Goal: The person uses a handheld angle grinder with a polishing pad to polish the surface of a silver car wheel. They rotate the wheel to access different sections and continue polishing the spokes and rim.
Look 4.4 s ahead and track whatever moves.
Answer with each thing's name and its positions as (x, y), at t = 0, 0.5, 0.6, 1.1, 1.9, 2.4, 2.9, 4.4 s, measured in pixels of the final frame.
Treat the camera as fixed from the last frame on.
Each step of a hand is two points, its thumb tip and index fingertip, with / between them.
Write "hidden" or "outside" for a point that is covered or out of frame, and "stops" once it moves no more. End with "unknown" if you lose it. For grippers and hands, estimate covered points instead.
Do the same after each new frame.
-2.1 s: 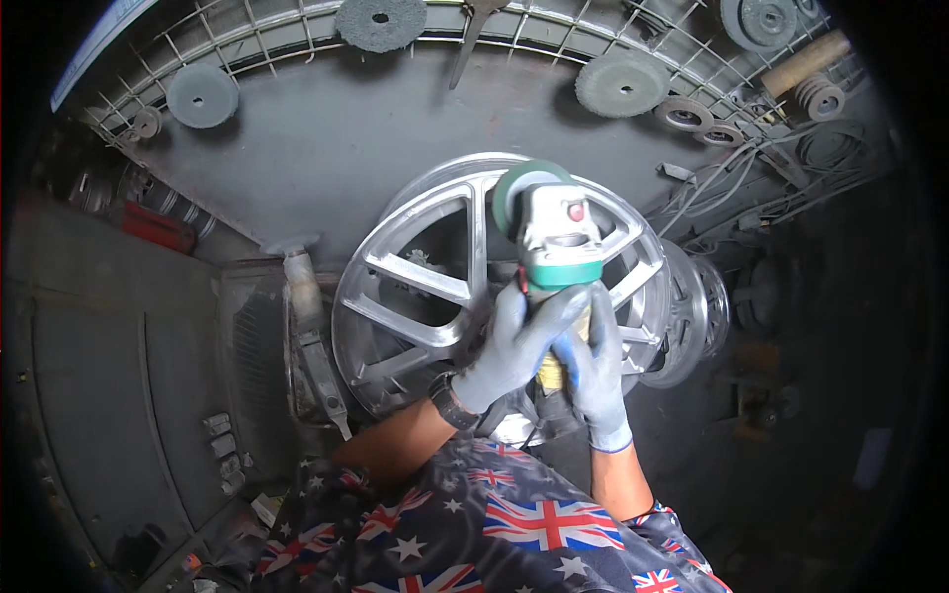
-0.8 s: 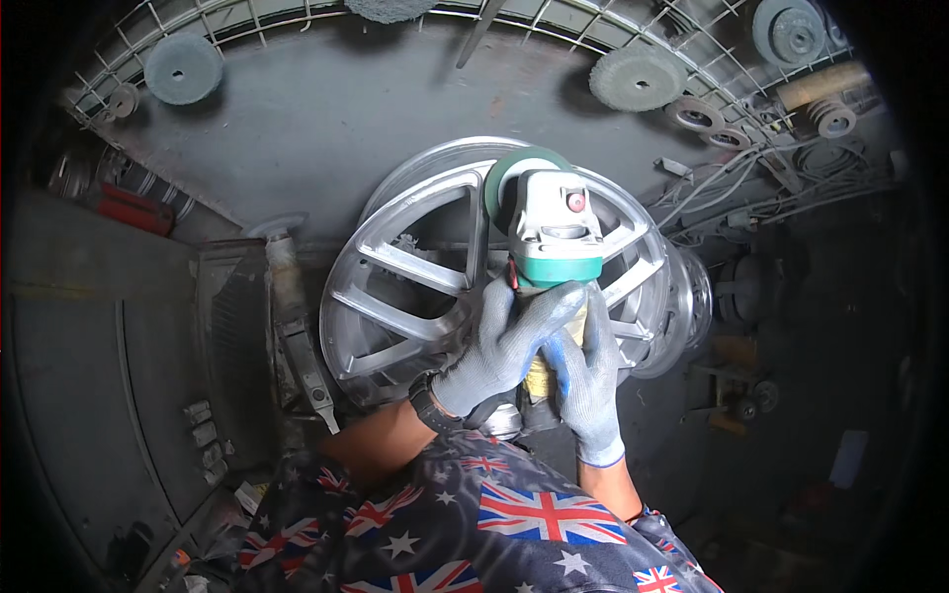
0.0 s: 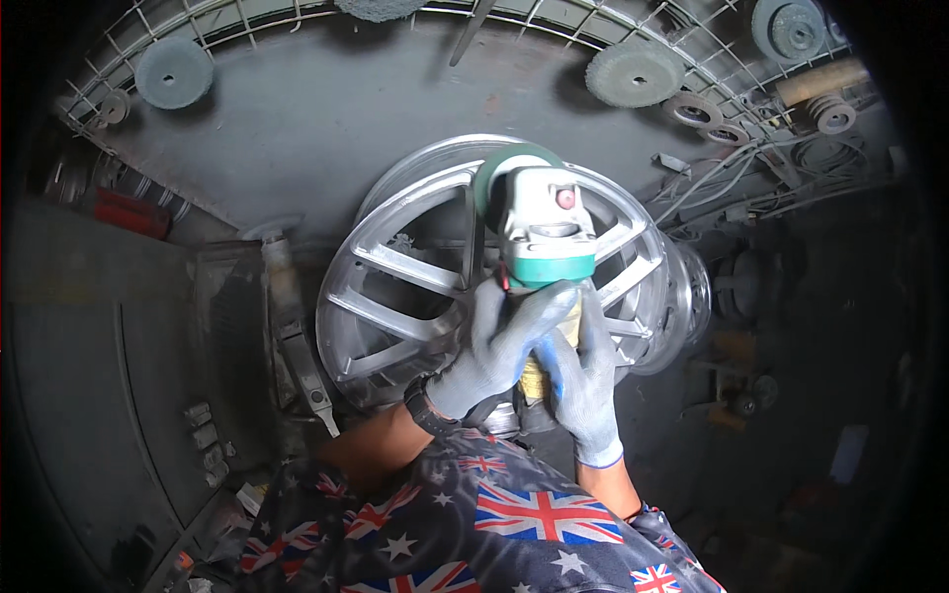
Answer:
green and silver angle grinder: (546, 264) (582, 268) (573, 267) (587, 269) (535, 267) (556, 274) (522, 271) (527, 265)
left hand: (555, 312)/(561, 277) (593, 312)/(593, 280) (595, 313)/(595, 279) (595, 310)/(597, 280) (540, 312)/(547, 279) (561, 309)/(560, 275) (531, 315)/(528, 291) (531, 291)/(537, 277)
right hand: (546, 332)/(573, 275) (570, 331)/(584, 288) (570, 331)/(584, 288) (574, 334)/(590, 287) (537, 335)/(560, 279) (542, 342)/(575, 280) (531, 342)/(565, 278) (532, 339)/(581, 266)

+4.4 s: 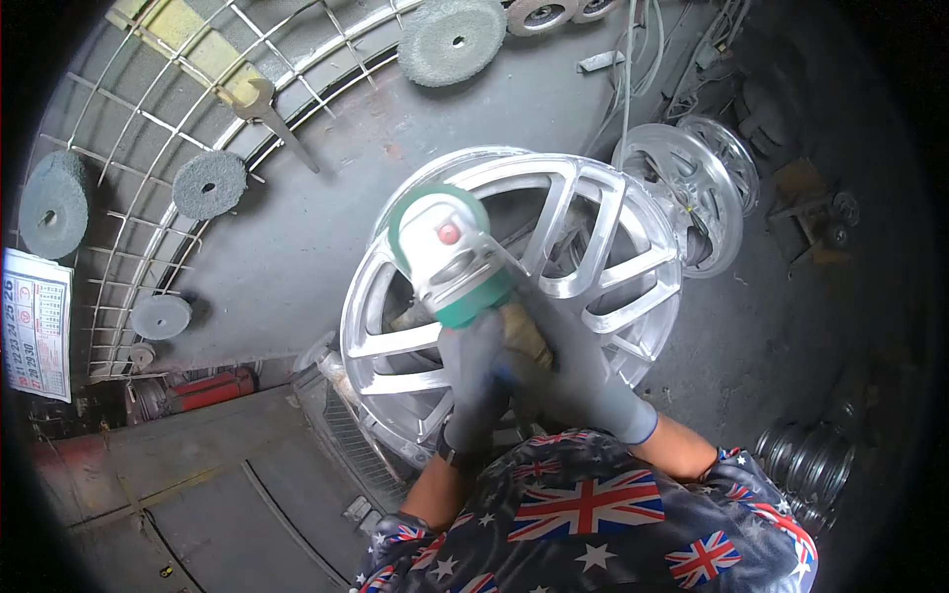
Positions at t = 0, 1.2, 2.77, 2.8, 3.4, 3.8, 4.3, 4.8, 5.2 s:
green and silver angle grinder: (470, 295) (514, 264) (500, 268) (504, 266) (486, 278) (493, 281) (506, 270) (520, 264) (514, 268)
left hand: (485, 315)/(499, 290) (542, 319)/(530, 286) (539, 323)/(531, 289) (541, 322)/(533, 288) (529, 327)/(518, 295) (537, 331)/(526, 301) (538, 329)/(524, 286) (551, 322)/(543, 287) (554, 324)/(539, 287)
right hand: (508, 358)/(520, 262) (529, 339)/(536, 270) (527, 337)/(529, 276) (530, 336)/(533, 274) (513, 347)/(516, 280) (521, 348)/(525, 281) (536, 339)/(545, 275) (543, 335)/(546, 277) (547, 335)/(549, 275)

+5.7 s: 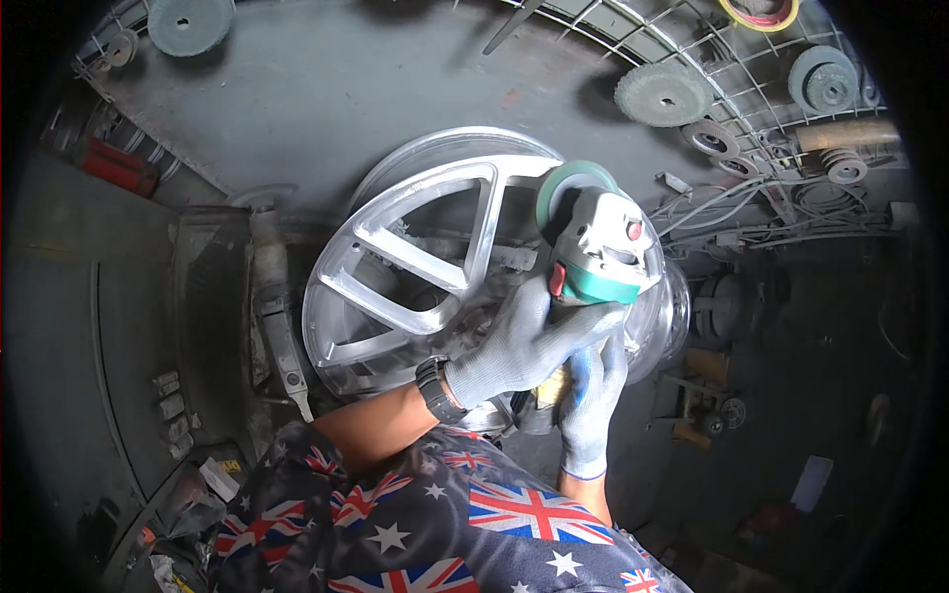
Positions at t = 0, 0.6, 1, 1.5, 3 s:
green and silver angle grinder: (595, 280) (602, 283) (535, 269) (576, 276) (599, 280)
left hand: (589, 341)/(615, 309) (609, 333)/(616, 299) (542, 314)/(549, 281) (569, 311)/(575, 287) (605, 305)/(614, 287)
right hand: (572, 346)/(591, 305) (582, 344)/(593, 304) (524, 338)/(554, 280) (551, 338)/(580, 289) (581, 332)/(591, 290)

